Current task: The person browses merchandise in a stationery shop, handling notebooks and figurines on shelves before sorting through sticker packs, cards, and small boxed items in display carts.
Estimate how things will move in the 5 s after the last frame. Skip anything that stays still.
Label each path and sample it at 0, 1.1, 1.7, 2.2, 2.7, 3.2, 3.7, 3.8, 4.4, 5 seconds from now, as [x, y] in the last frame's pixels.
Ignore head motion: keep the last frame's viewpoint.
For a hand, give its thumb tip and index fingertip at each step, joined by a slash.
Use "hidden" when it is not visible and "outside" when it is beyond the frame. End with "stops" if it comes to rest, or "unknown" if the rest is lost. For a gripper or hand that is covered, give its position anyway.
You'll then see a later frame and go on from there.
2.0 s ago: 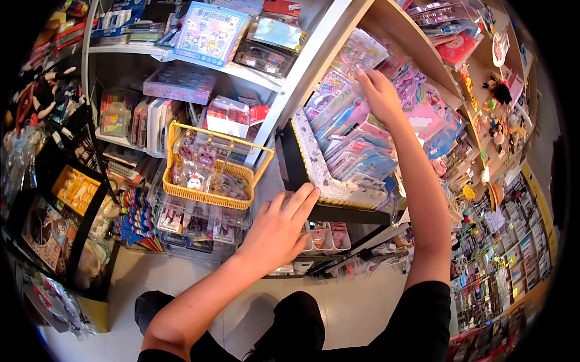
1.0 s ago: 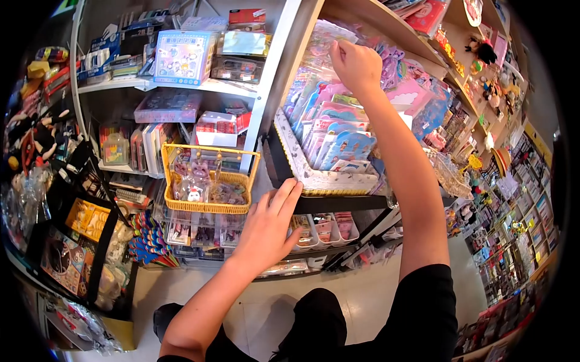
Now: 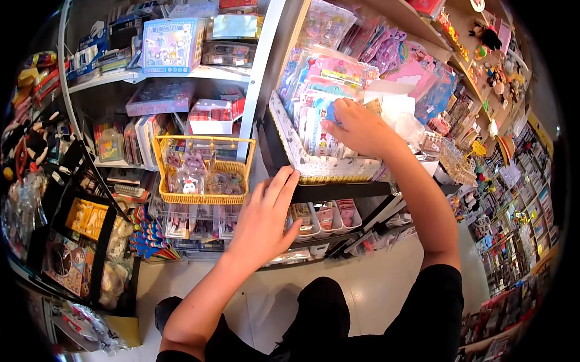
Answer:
stack of colorful sticker packs: [326, 113] [315, 111] [314, 113] [310, 111] [311, 113] [314, 114] [307, 110] [306, 113] [307, 112] [319, 111]
left hand: [296, 220]/[294, 174] [291, 80]/[289, 74] [318, 82]/[302, 89] [319, 73]/[290, 70] [327, 78]/[310, 84] [340, 80]/[327, 92] [323, 74]/[309, 88] [319, 73]/[306, 89] [315, 65]/[293, 61] [334, 104]/[335, 78]
right hand: [326, 124]/[343, 119] [333, 113]/[348, 76] [338, 119]/[371, 95] [333, 113]/[364, 99] [333, 112]/[368, 100] [330, 113]/[365, 99] [328, 106]/[363, 90] [328, 105]/[364, 89] [323, 106]/[353, 92] [366, 111]/[369, 95]

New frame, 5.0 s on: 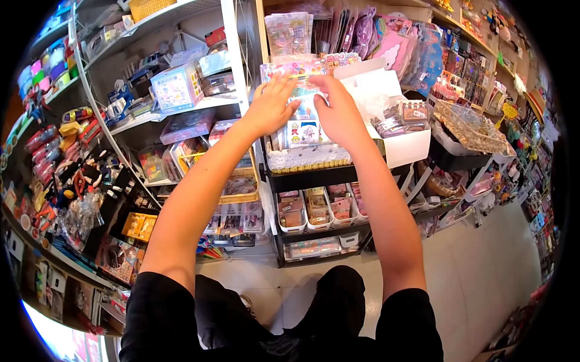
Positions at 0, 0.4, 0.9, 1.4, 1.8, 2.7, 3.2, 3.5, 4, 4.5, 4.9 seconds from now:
left hand: [297, 103]/[294, 79] [299, 105]/[297, 77] [299, 144]/[301, 109] [299, 135]/[303, 106] [293, 131]/[257, 94] [286, 124]/[261, 96] [289, 73]/[289, 73] [288, 74]/[284, 73] [283, 71]/[282, 71] [284, 64]/[284, 64] [296, 72]/[295, 68]
right hand: [311, 100]/[313, 85] [309, 166]/[315, 145] [319, 175]/[327, 151] [318, 135]/[341, 113] [310, 121]/[338, 99] [309, 117]/[331, 98] stops

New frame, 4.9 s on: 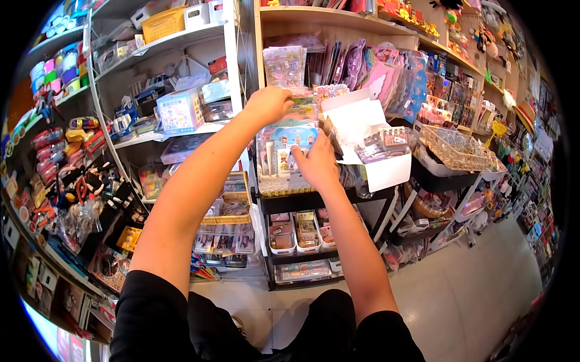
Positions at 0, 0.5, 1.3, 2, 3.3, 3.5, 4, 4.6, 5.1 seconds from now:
clear plastic wrapper: [364, 134] [364, 134] [371, 113] [376, 94] hidden hidden hidden hidden hidden
small purple box: hidden hidden hidden [370, 145] [368, 144] [365, 134] [365, 127] [358, 128] [359, 137]
left hand: [288, 104]/[287, 100] [287, 107]/[292, 102] [284, 171]/[286, 145] unknown
right hand: [295, 148]/[320, 131] [295, 147]/[320, 130] [329, 146]/[340, 116] [385, 89]/[392, 92] [373, 139]/[372, 133] [372, 134]/[375, 131] [373, 131]/[372, 123] [365, 144]/[359, 122] [366, 148]/[364, 133]

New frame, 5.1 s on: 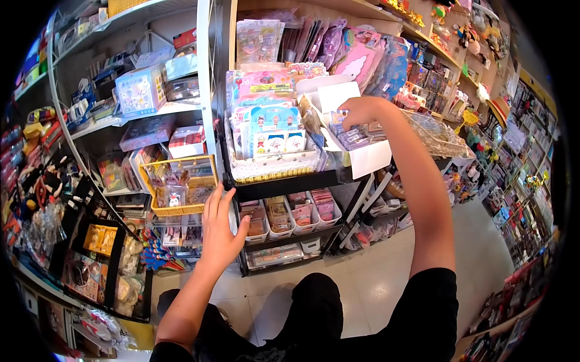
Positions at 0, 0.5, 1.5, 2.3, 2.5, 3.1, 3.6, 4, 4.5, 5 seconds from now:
left hand: [243, 219]/[232, 190] [241, 215]/[231, 188] [235, 219]/[225, 211] [236, 239]/[225, 234] [278, 244]/[275, 240] [275, 212]/[276, 192] [275, 218]/[277, 195] [277, 220]/[278, 196] [274, 198]/[272, 190] [283, 205]/[283, 199]
right hand: [346, 130]/[341, 114] [348, 125]/[347, 117] [254, 289]/[256, 287] [291, 301]/[294, 294] [293, 298]/[292, 293] [277, 298]/[277, 293] [271, 306]/[273, 300] [277, 312]/[275, 306] stops

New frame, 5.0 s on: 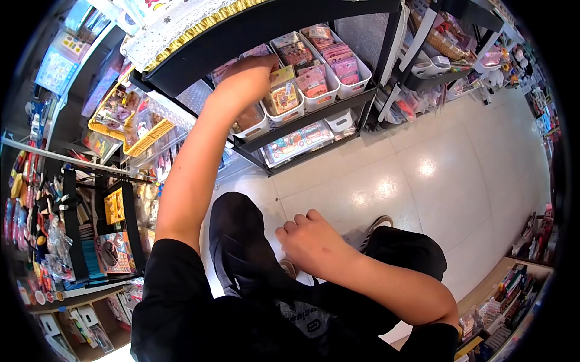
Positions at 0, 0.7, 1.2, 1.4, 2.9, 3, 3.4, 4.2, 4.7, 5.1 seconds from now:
bunch of yellow-brown card packs: [283, 91] [288, 98] [290, 99] [287, 100] [296, 100] stops
purple card pack: hidden hidden hidden hidden hidden hidden hidden [282, 78] [285, 95] [285, 96]
left hand: [272, 75]/[271, 67] [282, 106]/[283, 94] [280, 110]/[279, 102] [276, 105]/[277, 99] [282, 56]/[258, 25] [279, 56]/[258, 25] [256, 37]/[248, 20] [279, 81]/[272, 61] [283, 100]/[276, 80] [282, 104]/[274, 85]
right hand: [295, 248]/[291, 239] [291, 251]/[291, 241] [293, 249]/[290, 242] [293, 251]/[290, 243] [297, 250]/[297, 242] [298, 249]/[297, 242] [300, 247]/[299, 241] [305, 242]/[302, 240] [301, 244]/[301, 239] [301, 245]/[301, 238]

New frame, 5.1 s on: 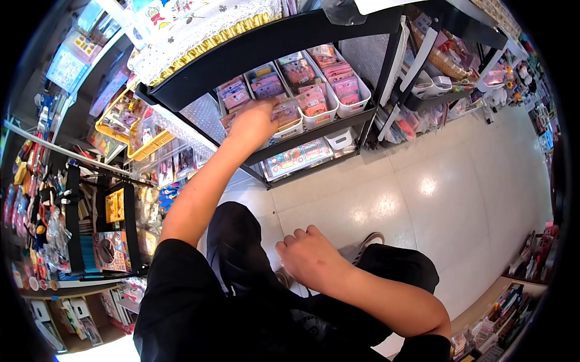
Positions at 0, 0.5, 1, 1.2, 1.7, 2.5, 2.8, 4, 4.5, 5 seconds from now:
purple card pack: [285, 113] [285, 112] [285, 113] [292, 94] [321, 99] hidden hidden hidden hidden hidden
bunch of pink card packs: [312, 100] [312, 100] [312, 100] [312, 100] [312, 100] [326, 99] [326, 100] [316, 105] [316, 105] hidden
brown item in clear packet: [256, 131] [256, 131] [256, 131] [256, 131] [256, 131] [256, 131] [256, 131] [256, 131] [198, 129] [208, 129]
left hand: [281, 121]/[275, 102] [282, 124]/[278, 110] [278, 116]/[275, 107] [286, 94]/[282, 84] [314, 110]/[311, 98] [314, 103]/[323, 81] [315, 105]/[320, 81] [224, 153]/[207, 154] [239, 164]/[225, 166] [247, 164]/[233, 160]

